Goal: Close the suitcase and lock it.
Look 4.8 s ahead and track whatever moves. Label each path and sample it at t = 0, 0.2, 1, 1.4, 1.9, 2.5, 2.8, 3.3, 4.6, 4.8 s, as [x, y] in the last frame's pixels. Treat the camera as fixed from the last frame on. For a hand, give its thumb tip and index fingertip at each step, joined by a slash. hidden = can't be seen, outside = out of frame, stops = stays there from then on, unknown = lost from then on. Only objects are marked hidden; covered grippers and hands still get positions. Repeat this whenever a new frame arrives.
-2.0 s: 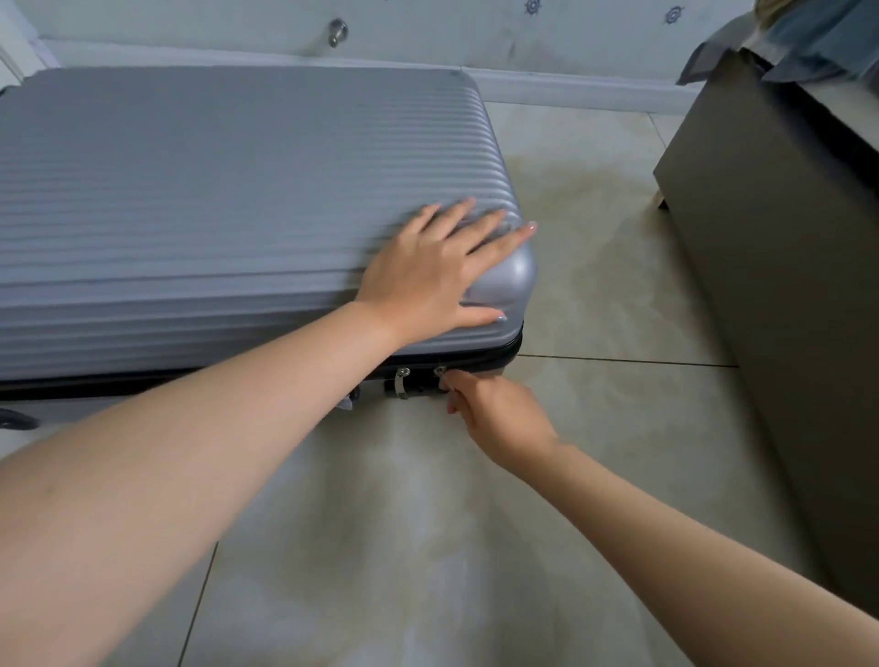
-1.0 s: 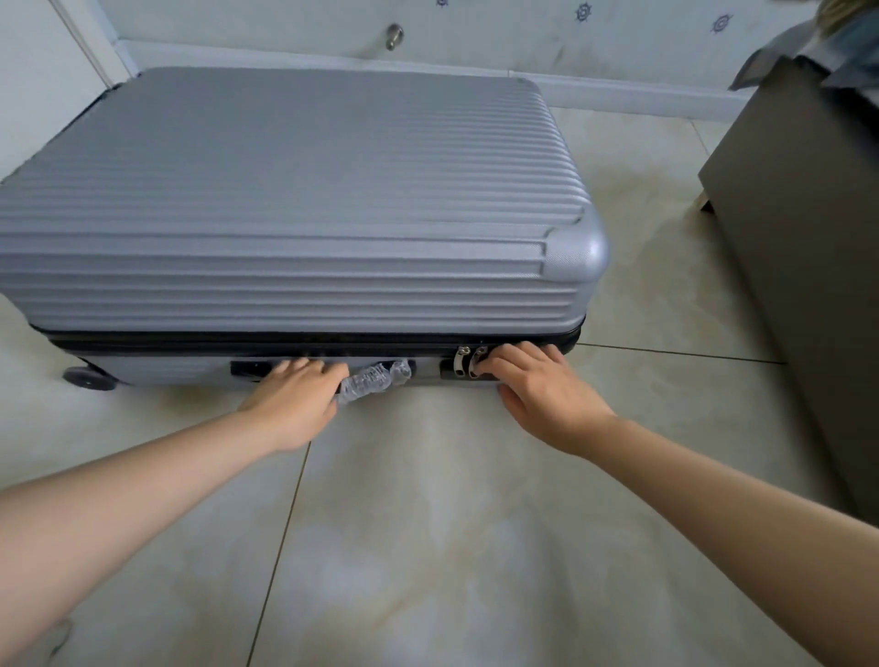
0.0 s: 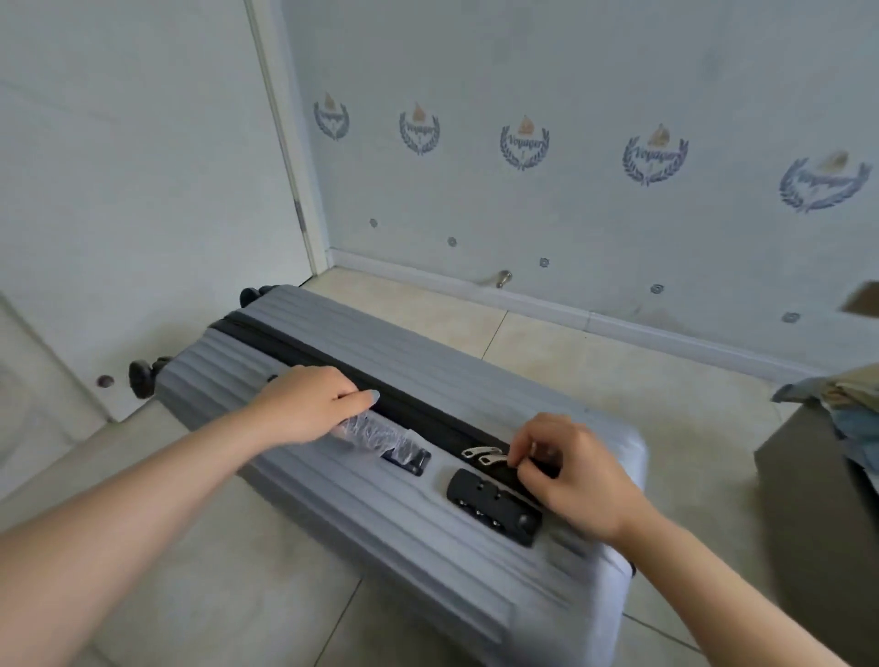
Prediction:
silver ribbed hard-shell suitcase: [398, 447] [393, 490] [412, 474] [416, 480] [413, 494] [409, 503] [407, 494] [413, 492] [408, 499] [409, 491]
left hand: [381, 390]/[327, 407] [380, 415]/[326, 432] [434, 503]/[465, 466] [425, 472]/[458, 447] [425, 471]/[457, 451] [423, 473]/[454, 456] [429, 463]/[442, 437] [429, 461]/[442, 437] [426, 471]/[440, 446] [437, 452]/[452, 431]
right hand: [528, 470]/[515, 471] [498, 505]/[493, 504] [495, 487]/[505, 496] [490, 497]/[489, 501] [491, 505]/[479, 518] [490, 508]/[479, 528] [487, 507]/[479, 502] [467, 475]/[477, 467] [484, 498]/[472, 517] [486, 483]/[471, 487]

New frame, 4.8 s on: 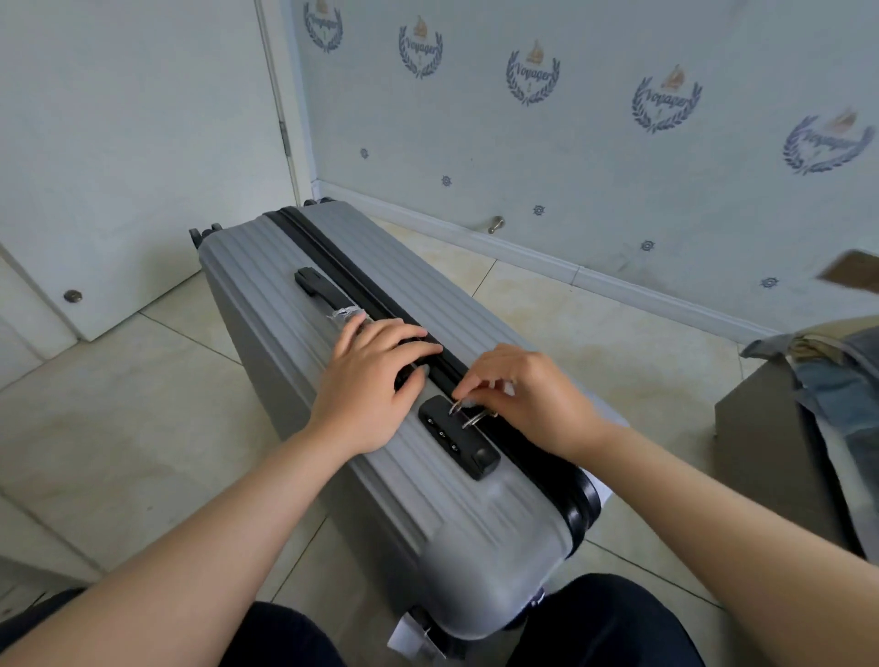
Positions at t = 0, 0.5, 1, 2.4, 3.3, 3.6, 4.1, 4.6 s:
silver ribbed hard-shell suitcase: [391, 406] [426, 353] [469, 357] [445, 18] [497, 113] [526, 108] [643, 84] [759, 74]
left hand: [424, 362]/[439, 346] [503, 324]/[517, 314] [555, 316]/[541, 301] outside/[176, 76] [320, 133]/[238, 165] [379, 129]/[285, 166] [543, 92]/[457, 117] [680, 77]/[602, 99]
right hand: [469, 393]/[454, 394] [664, 409]/[666, 384] [642, 424]/[604, 446] [385, 3]/[396, 13] [550, 148]/[671, 125] [591, 126]/[674, 101] [696, 94]/[740, 79] [807, 80]/[845, 72]

